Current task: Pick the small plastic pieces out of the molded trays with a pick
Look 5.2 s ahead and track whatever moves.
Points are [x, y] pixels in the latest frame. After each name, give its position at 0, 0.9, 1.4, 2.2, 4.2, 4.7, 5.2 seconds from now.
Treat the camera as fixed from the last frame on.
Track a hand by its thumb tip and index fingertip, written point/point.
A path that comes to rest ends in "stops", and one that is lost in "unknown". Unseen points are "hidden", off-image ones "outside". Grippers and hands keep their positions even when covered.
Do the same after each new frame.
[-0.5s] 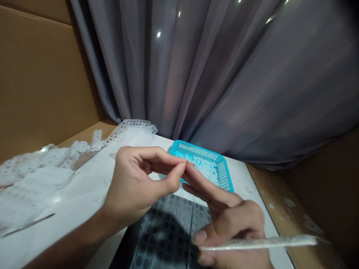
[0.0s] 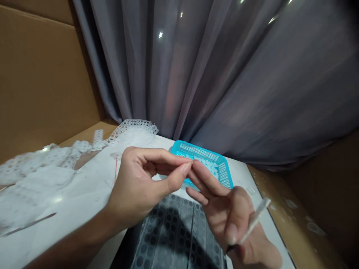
white-handled pick: [251, 223] [260, 228] [252, 224] [232, 224] outside outside outside
left hand: [194, 167]/[193, 166] [192, 165]/[189, 165] [198, 159]/[197, 169] [182, 147]/[178, 157] outside/[183, 265] outside outside
right hand: outside/[230, 243] outside/[225, 245] outside/[230, 242] [201, 268]/[200, 238] outside unknown

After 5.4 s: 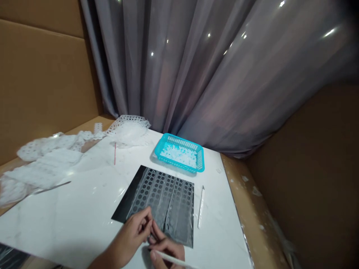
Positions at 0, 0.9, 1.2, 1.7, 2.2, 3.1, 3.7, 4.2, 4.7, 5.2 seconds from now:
white-handled pick: [173, 259] [177, 254] [180, 253] [181, 254] [181, 252] [181, 254] [180, 252] [181, 254] [182, 252] [181, 255]
left hand: [156, 218]/[152, 226] [155, 221]/[152, 227] [155, 221]/[152, 230] [156, 221]/[152, 230] [155, 224]/[151, 234] [155, 224]/[152, 238] stops
right hand: [154, 251]/[150, 250] [155, 243]/[151, 246] [156, 243]/[153, 246] [158, 242]/[155, 242] [161, 241]/[157, 243] [160, 242]/[157, 243] [161, 239]/[158, 241] [159, 240]/[156, 241] [162, 239]/[158, 240] [158, 241]/[155, 241]

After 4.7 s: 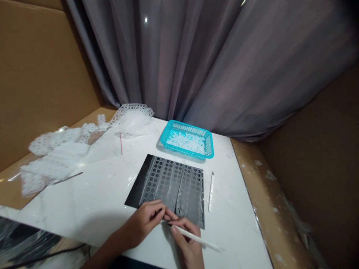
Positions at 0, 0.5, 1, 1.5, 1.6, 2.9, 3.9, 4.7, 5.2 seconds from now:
white-handled pick: [195, 238] [193, 240] [192, 240] [194, 240] [194, 239] [194, 241] [193, 242] [193, 243] [190, 231]
right hand: [174, 226]/[170, 225] [170, 228]/[167, 227] [170, 229]/[167, 228] [170, 226]/[167, 226] [170, 227]/[167, 227] [171, 227]/[168, 228] [170, 226]/[168, 227] [170, 231]/[169, 234] [170, 220]/[169, 229]

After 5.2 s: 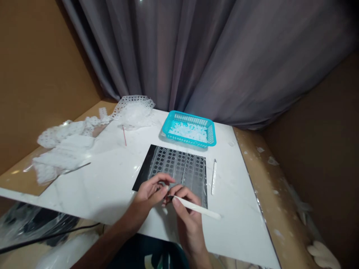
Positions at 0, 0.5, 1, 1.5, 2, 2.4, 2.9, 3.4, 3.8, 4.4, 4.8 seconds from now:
white-handled pick: [195, 207] [189, 202] [189, 203] [187, 202] [186, 201] [187, 202] [185, 201] [185, 202] [185, 204] [187, 206] [188, 206]
left hand: [167, 186]/[171, 182] [168, 194]/[184, 197] [169, 194]/[186, 201] [170, 197]/[184, 202] [173, 199]/[185, 203] [172, 199]/[185, 202] [172, 202]/[184, 202] [172, 204]/[184, 206] [171, 205]/[183, 209] [174, 205]/[187, 212] [174, 206]/[186, 211]
right hand: [175, 199]/[175, 206] [175, 194]/[172, 200] [175, 196]/[174, 196] [174, 196]/[176, 196] [177, 198]/[181, 195] [175, 199]/[181, 199] [176, 200]/[179, 198] [175, 202]/[178, 198] [175, 205]/[179, 201] [179, 207]/[181, 199] [178, 208]/[183, 203]

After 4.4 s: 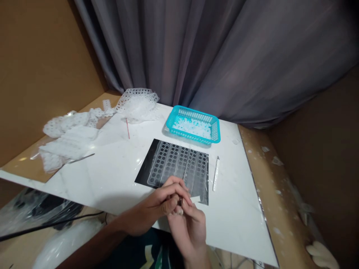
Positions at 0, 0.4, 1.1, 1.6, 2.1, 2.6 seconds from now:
white-handled pick: [191, 200] [191, 200] [192, 200] [204, 214] [205, 212] [198, 211]
left hand: [179, 198]/[191, 205] [179, 199]/[190, 205] [178, 193]/[189, 196] [171, 185]/[172, 194] [172, 180]/[170, 175] [161, 187]/[163, 181]
right hand: [183, 200]/[185, 193] [181, 201]/[186, 197] [185, 195]/[186, 200] [184, 199]/[182, 211] [182, 195]/[181, 207] [189, 196]/[187, 200]

